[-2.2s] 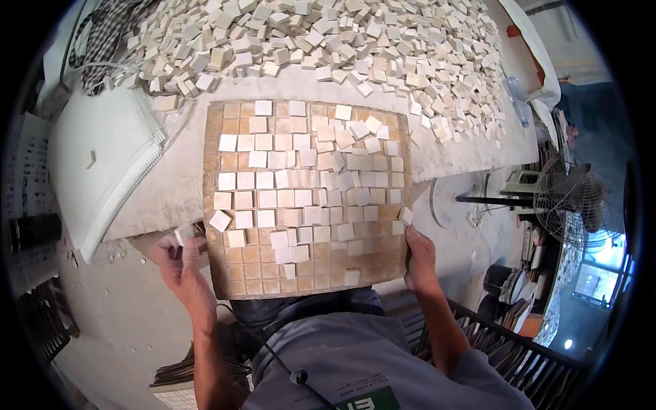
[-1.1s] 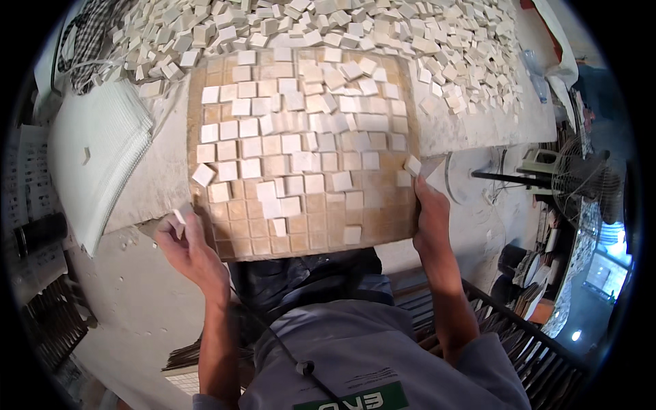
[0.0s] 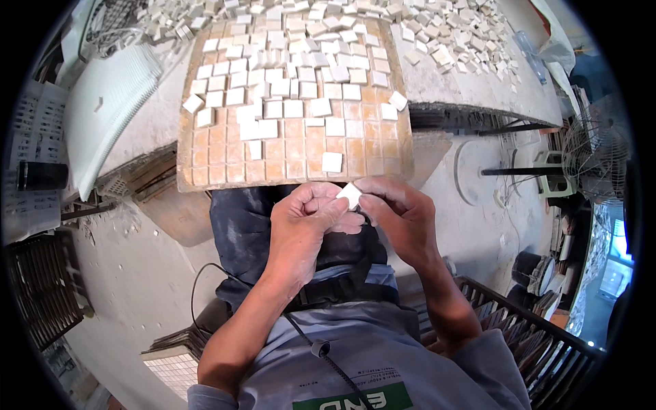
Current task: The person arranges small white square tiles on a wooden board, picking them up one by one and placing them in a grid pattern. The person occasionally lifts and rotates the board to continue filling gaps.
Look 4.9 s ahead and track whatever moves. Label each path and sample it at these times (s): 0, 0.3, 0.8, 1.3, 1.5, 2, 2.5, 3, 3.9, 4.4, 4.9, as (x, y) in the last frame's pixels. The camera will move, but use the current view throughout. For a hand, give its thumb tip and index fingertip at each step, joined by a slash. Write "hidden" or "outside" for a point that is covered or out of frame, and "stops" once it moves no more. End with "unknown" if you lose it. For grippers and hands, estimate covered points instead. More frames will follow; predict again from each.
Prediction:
cream square tile: (350, 195) (364, 199) (375, 171) (373, 168) (374, 166) hidden hidden hidden hidden hidden hidden
left hand: (341, 199)/(343, 192) (348, 203)/(356, 199) (351, 198)/(360, 190) (365, 180)/(379, 184) (369, 175)/(380, 185) (362, 194)/(370, 190) (340, 196)/(349, 189) (339, 188)/(351, 185) (344, 188)/(358, 187) (348, 188)/(364, 182) (350, 188)/(362, 179)
right hand: (363, 204)/(358, 188) (375, 204)/(370, 191) (389, 185)/(390, 168) (389, 184)/(387, 169) (390, 182)/(388, 171) (347, 175)/(344, 155) (363, 182)/(361, 159) (356, 183)/(357, 158) (358, 181)/(358, 158) (360, 180)/(357, 158) (363, 179)/(358, 156)

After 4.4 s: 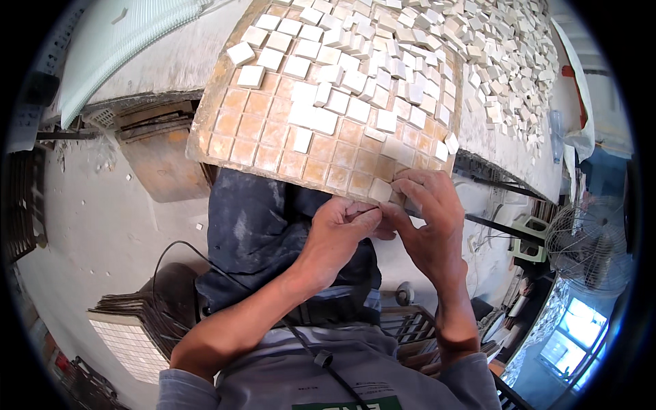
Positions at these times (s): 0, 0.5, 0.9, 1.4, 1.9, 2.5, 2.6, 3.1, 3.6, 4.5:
white square tile: (380, 191) (382, 191) (385, 190) (394, 210) (389, 221) (372, 225) (345, 222) (120, 303) (142, 366) hidden
left hand: (378, 212)/(393, 209) (381, 213)/(392, 206) (383, 216)/(391, 209) (372, 222)/(382, 218) (381, 229)/(387, 225) (365, 228)/(377, 221) (336, 225)/(349, 215) (117, 305)/(123, 301) (141, 365)/(145, 361) (149, 324)/(151, 320)
right hand: (391, 207)/(401, 186) (395, 207)/(402, 184) (400, 207)/(402, 182) (404, 233)/(411, 204) (401, 244)/(409, 213) (390, 245)/(393, 218) (391, 233)/(395, 205) (424, 149)/(427, 131) (431, 134)/(434, 117) (409, 165)/(416, 146)

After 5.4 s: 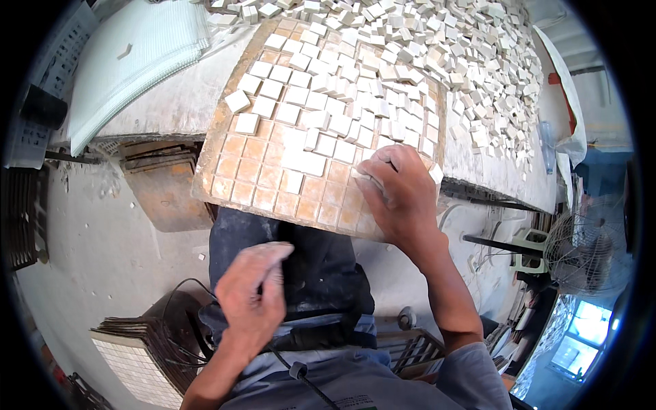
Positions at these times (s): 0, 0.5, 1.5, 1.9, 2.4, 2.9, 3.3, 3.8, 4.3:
cream square tile: (361, 172) (360, 187) (357, 221) (356, 218) (358, 219) (349, 219) stops
white square tile: hidden hidden hidden hidden hidden hidden hidden (356, 110) (353, 152)
left hand: (272, 260)/(284, 250) (305, 219)/(337, 231) (339, 245)/(347, 240) (342, 240)/(348, 246) (344, 240)/(350, 247) (344, 240)/(349, 248) (346, 241)/(352, 248) (346, 220)/(351, 247) (348, 228)/(355, 248)
right hand: (366, 185)/(368, 168) (372, 193)/(380, 178) (372, 218)/(372, 212) (369, 222)/(371, 212) (359, 235)/(369, 219) (361, 233)/(364, 216) (361, 233)/(362, 216) (361, 126)/(369, 106) (395, 175)/(385, 162)

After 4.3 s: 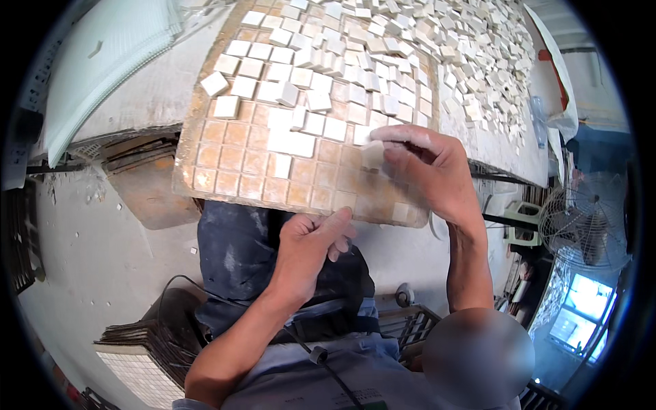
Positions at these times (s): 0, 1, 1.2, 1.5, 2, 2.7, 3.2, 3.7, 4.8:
white square tile: (372, 156) (372, 156) (372, 156) (372, 156) (372, 156) (372, 156) (372, 156) (372, 156) (369, 183)
white square tile: (348, 129) (346, 233) (345, 231) (342, 230) (348, 233) (366, 208) stops
left hand: (344, 212)/(352, 232) (329, 224)/(350, 223) (326, 223)/(351, 221) (324, 220)/(351, 218) (338, 227)/(351, 227) (331, 231)/(342, 230) (338, 227)/(348, 224) (342, 223)/(345, 229) (347, 226)/(352, 232)
right hand: (391, 152)/(379, 140) (379, 210)/(365, 203) (380, 212)/(367, 204) (379, 210)/(367, 201) (353, 248)/(352, 220) (379, 219)/(372, 193) (372, 217)/(379, 196) (370, 218)/(375, 201) (377, 192)/(378, 178)

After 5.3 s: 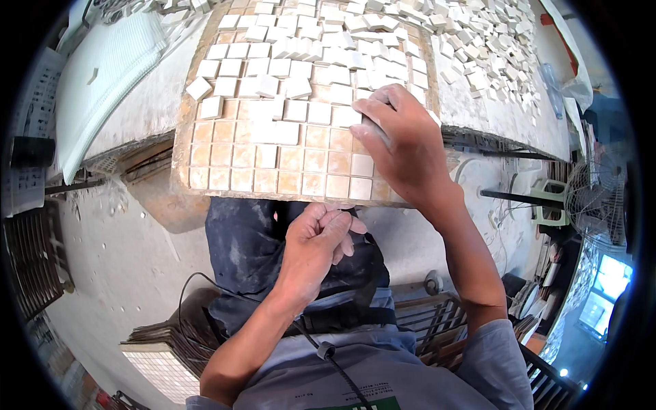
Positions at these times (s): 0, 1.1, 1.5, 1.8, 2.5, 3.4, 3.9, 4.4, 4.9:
white square tile: (351, 116) (390, 184) (383, 189) stops
cream square tile: (433, 122) (433, 122) (433, 122) (433, 122) (452, 131) (426, 183) (420, 194) stops
cream square tile: (422, 133) (422, 133) (422, 133) (422, 133) (422, 133) (422, 133) (422, 133) (422, 133) (419, 152)
left hand: (346, 212)/(353, 218) (354, 216)/(363, 213) (359, 213)/(370, 215) (375, 205)/(382, 218) (385, 215)/(386, 223) (388, 219)/(392, 215) (390, 216)/(396, 219) (389, 225)/(392, 218) (389, 228)/(391, 219)
right hand: (364, 131)/(363, 108) (398, 197)/(403, 171) (389, 207)/(393, 179) (401, 194)/(402, 171) (454, 145)/(452, 134) (428, 194)/(433, 174) (421, 211)/(423, 188) (439, 171)/(443, 148) (431, 169)/(433, 151)

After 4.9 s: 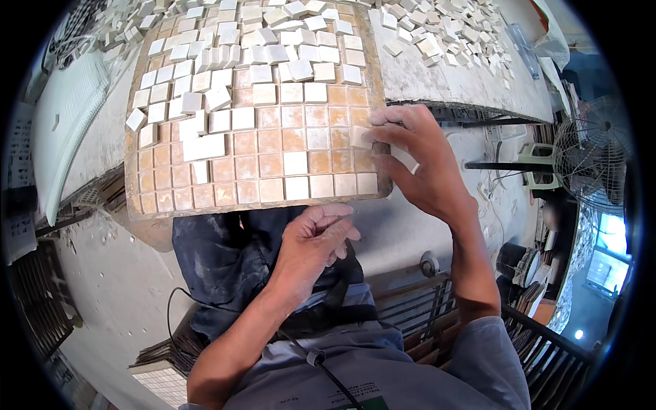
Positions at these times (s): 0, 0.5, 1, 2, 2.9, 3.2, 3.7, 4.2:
cream square tile: (361, 136) (368, 147) (365, 159) (368, 161) (368, 161) (368, 161) (368, 161) hidden
white square tile: (316, 92) (316, 92) (316, 92) (316, 92) (325, 112) (321, 103) (330, 108) (349, 159)
cream square tile: (300, 70) (300, 70) (300, 70) hidden (279, 131) (281, 131) (307, 136) (326, 161)
left hand: (348, 222)/(351, 212) (347, 221)/(350, 212) (351, 214)/(355, 206) (299, 79)/(293, 59) (270, 131)/(273, 104) (266, 140)/(270, 112) (294, 146)/(297, 123) (302, 159)/(303, 150)
right hand: (384, 152)/(381, 132) (382, 158)/(380, 136) (376, 168)/(372, 150) (346, 81)/(343, 61) (340, 119)/(341, 97) (335, 115)/(336, 98) (339, 120)/(339, 99) (360, 172)/(360, 149)

